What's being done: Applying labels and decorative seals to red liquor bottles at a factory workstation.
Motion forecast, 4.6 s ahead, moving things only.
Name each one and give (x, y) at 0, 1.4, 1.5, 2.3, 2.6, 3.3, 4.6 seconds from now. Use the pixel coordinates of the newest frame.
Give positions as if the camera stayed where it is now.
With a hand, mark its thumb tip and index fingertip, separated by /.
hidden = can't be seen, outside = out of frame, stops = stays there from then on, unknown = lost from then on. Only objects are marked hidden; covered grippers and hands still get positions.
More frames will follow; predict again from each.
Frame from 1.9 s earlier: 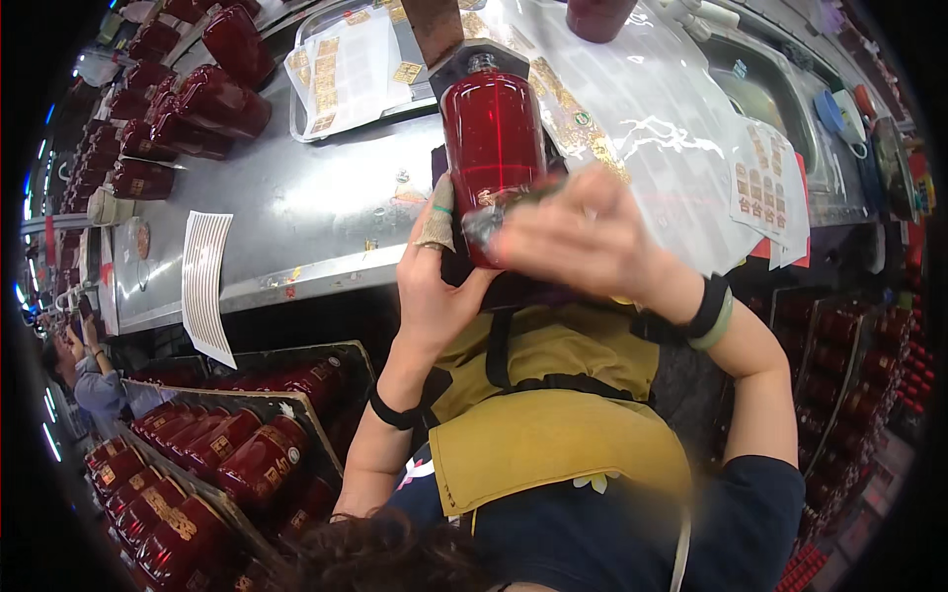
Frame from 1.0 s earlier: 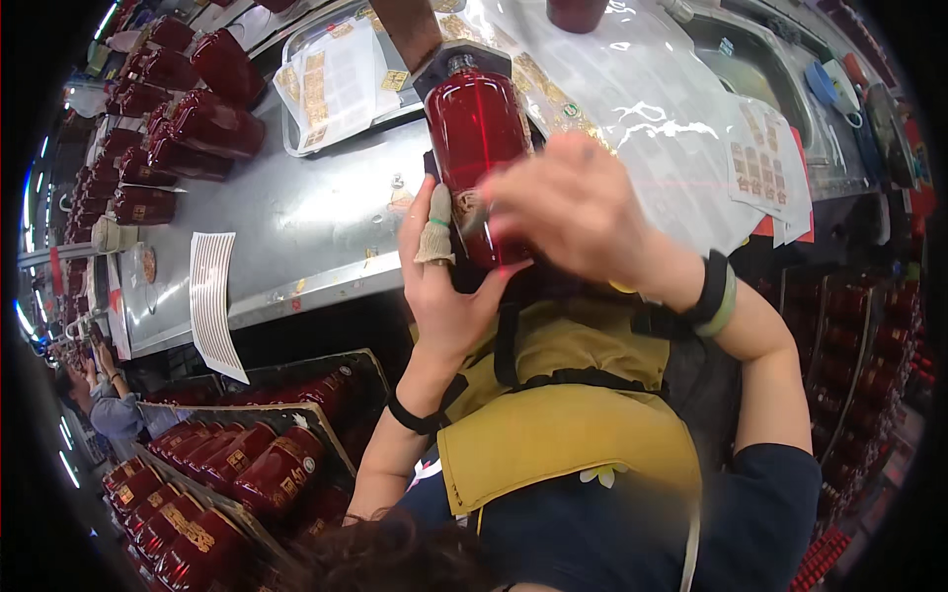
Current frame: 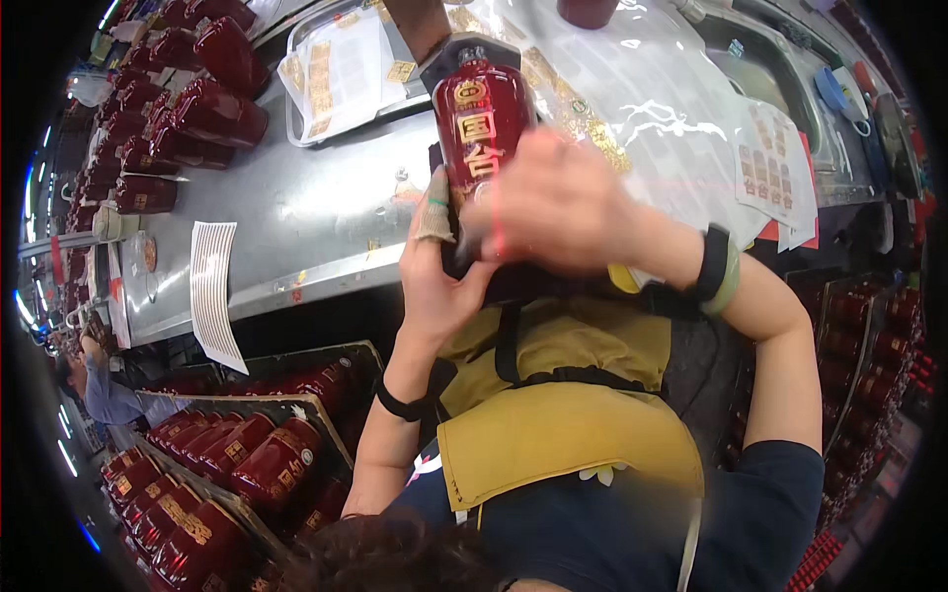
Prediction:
dark green squeegee card: (468, 244) (457, 96) (467, 68) (493, 184) (602, 108) (576, 79) (545, 246)
square gold seal decal: (401, 71) (401, 71) (401, 71) (401, 71) (401, 71) (401, 71) (381, 91)
left hand: (494, 249)/(444, 174) (520, 239)/(424, 163) (525, 239)/(418, 162) (502, 246)/(447, 175) (502, 248)/(493, 176) (515, 243)/(513, 175) (382, 91)/(380, 75)
right hand: (509, 234)/(508, 230) (480, 121)/(479, 101) (479, 67)/(481, 46) (530, 200)/(510, 191) (592, 119)/(611, 90) (576, 90)/(580, 70) (535, 250)/(492, 214)

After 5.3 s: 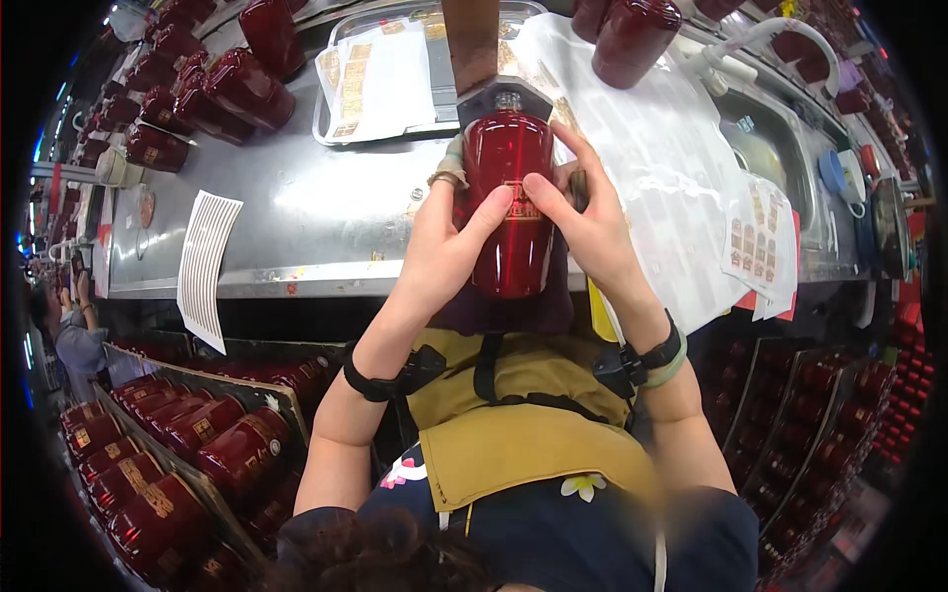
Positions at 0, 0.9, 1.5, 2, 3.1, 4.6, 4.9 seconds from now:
red liquor bottle: (511, 200) (513, 201) (518, 202) (512, 201) (479, 200) (508, 201) (510, 200)
dark green squeegee card: (578, 188) (585, 185) (551, 169) (550, 165) (513, 158) (580, 189) (576, 188)
square gold seal decal: (521, 201) (521, 185) (501, 179) (500, 178) (475, 174) (514, 182) (516, 180)
right hand: (527, 183)/(553, 132) (529, 172)/(552, 133) (514, 163)/(536, 127) (511, 163)/(532, 128) (484, 163)/(506, 124) (552, 169)/(557, 164) (527, 175)/(547, 169)

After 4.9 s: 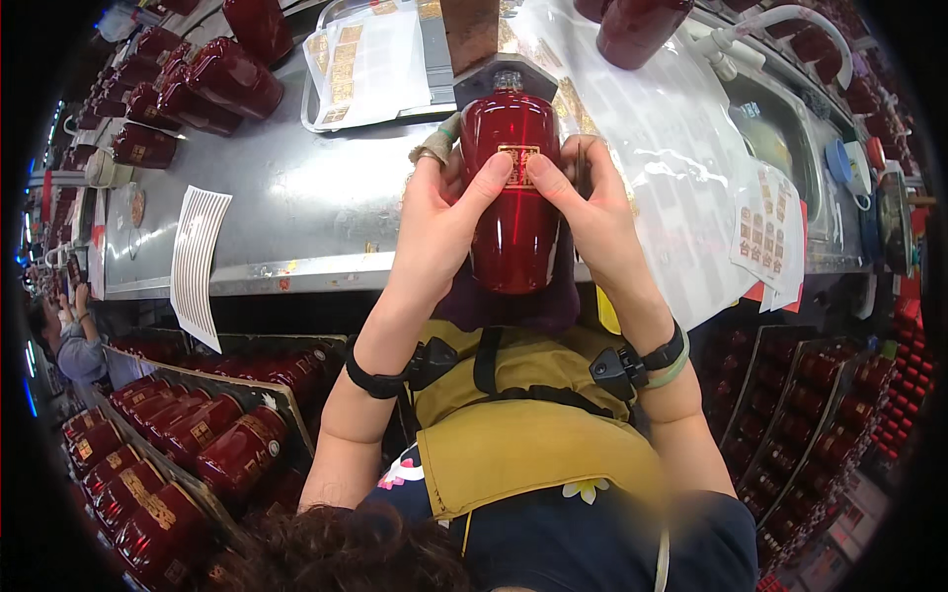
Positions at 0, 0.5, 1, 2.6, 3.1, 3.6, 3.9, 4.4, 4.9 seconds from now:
red liquor bottle: (512, 188) (513, 190) (510, 188) (512, 190) (509, 190) (508, 190) (508, 190) (506, 176) (417, 206)
dark green squeegee card: (582, 175) (583, 172) (552, 244) (589, 180) (549, 148) (485, 103) (509, 219) (466, 62) (687, 151)
left hand: (505, 156)/(477, 117) (504, 157)/(478, 120) (505, 168)/(468, 119) (501, 158)/(472, 119) (526, 180)/(470, 119) (358, 162)/(388, 128) (353, 170)/(410, 139) (382, 152)/(453, 138) (417, 154)/(428, 133)
right hand: (530, 161)/(550, 154) (546, 156)/(554, 154) (549, 211)/(552, 197) (534, 168)/(557, 177) (573, 138)/(537, 77) (511, 133)/(497, 122) (540, 209)/(523, 200) (501, 89)/(483, 69) (690, 154)/(701, 132)

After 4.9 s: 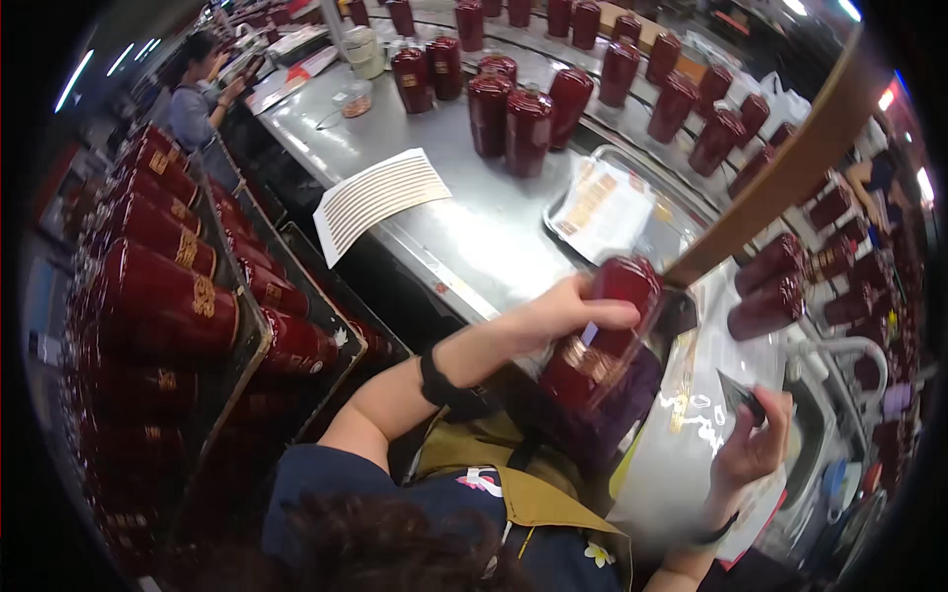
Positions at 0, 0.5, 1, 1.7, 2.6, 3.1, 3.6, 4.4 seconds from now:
red liquor bottle: (601, 333) (387, 94) stops
red liquor bottle: (527, 133) (527, 133) (527, 133) (544, 145) (645, 376) (631, 355) (620, 354) (640, 360)
dark green squeegee card: (742, 398) (716, 422) (704, 413) hidden hidden hidden hidden (702, 395)
gold logo and lettering decal: hidden hidden hidden hidden hidden hidden (765, 442) (663, 372)
left hand: (628, 309)/(626, 298) (411, 94)/(373, 100) (442, 56)/(404, 56) (567, 164)/(534, 118) (665, 364)/(655, 330) (638, 388)/(646, 324) (625, 384)/(636, 334) (643, 406)/(650, 329)
right hand: (742, 401)/(754, 392) (720, 412)/(728, 405) (703, 392)/(712, 385) (695, 424)/(705, 409) (599, 419)/(684, 375) (745, 451)/(752, 453) (763, 435)/(764, 438) (675, 376)/(679, 374)

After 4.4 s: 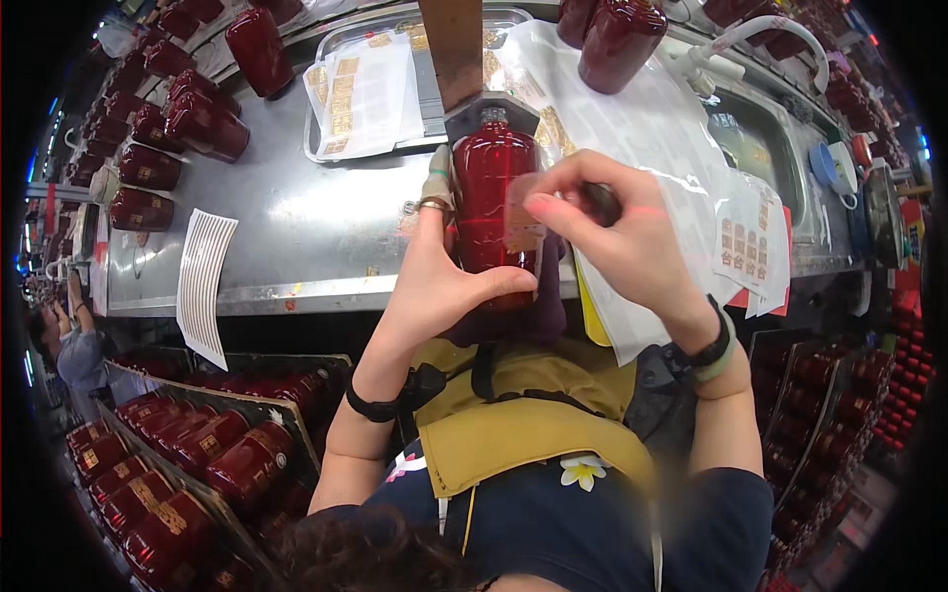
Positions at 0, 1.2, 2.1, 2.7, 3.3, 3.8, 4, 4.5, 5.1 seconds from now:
dark green squeegee card: (597, 201) (567, 162) (571, 201) (571, 200) (573, 185) (565, 113) (537, 123) (555, 113) (560, 148)
gold logo and lettering decal: (523, 213) (504, 192) stops
left hand: (536, 265)/(479, 171) (508, 218)/(462, 159) (487, 192)/(458, 152) (484, 170)/(464, 142) (486, 166)/(468, 140) (489, 165)/(469, 139) (476, 165)/(464, 142) (459, 165)/(466, 145) (497, 191)/(462, 145)
right hand: (540, 207)/(546, 198) (504, 152)/(517, 139) (512, 192)/(530, 146) (509, 194)/(529, 146) (514, 171)/(529, 148) (580, 119)/(566, 82) (548, 134)/(522, 100) (546, 109)/(536, 82) (554, 154)/(559, 101)

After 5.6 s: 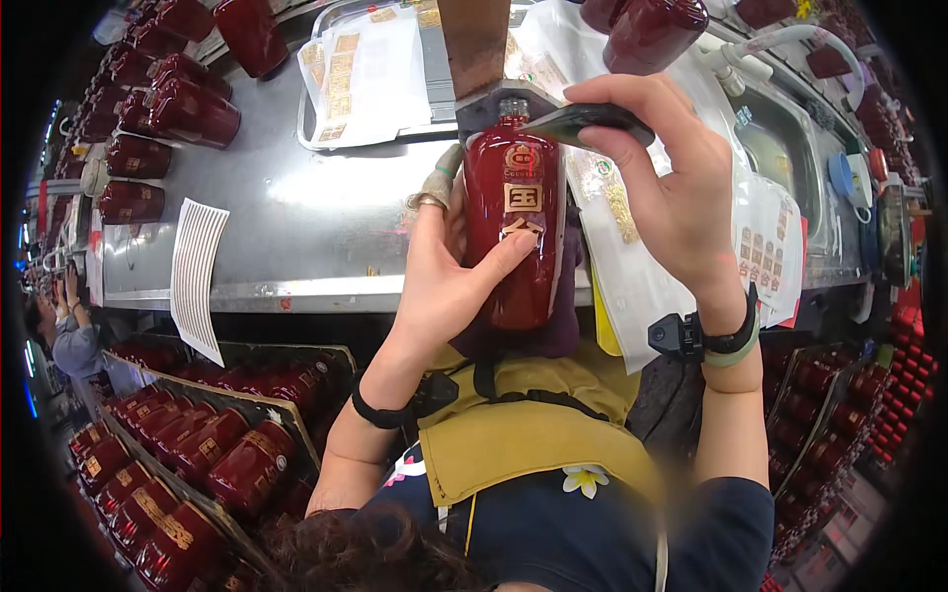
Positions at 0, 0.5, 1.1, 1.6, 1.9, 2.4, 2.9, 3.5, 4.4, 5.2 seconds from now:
red liquor bottle: (514, 225) (514, 225) (512, 220) (513, 222) (532, 211) (517, 219) (513, 228) stops
dark green squeegee card: (584, 124) (536, 246) (526, 252) (650, 199) (649, 169) (503, 259) (497, 186) (489, 100) hidden (613, 167)
gold logo and lettering decal: (521, 198) (521, 201) (522, 195) (520, 198) (542, 187) (529, 203) (525, 205) stops
left hand: (533, 234)/(469, 154) (420, 194)/(454, 165) (412, 193)/(468, 164) (514, 309)/(523, 207) (544, 240)/(535, 136) (414, 192)/(449, 136) (346, 200)/(401, 136) (341, 213)/(409, 143) (351, 200)/(420, 150) (436, 156)/(470, 144)
right hand: (596, 130)/(582, 96) (556, 295)/(540, 296) (572, 249)/(555, 255) (651, 201)/(671, 189) (654, 171)/(674, 147) (534, 276)/(515, 270) (471, 249)/(481, 238) (501, 176)/(505, 161) (515, 208)/(512, 194) (589, 150)/(590, 115)

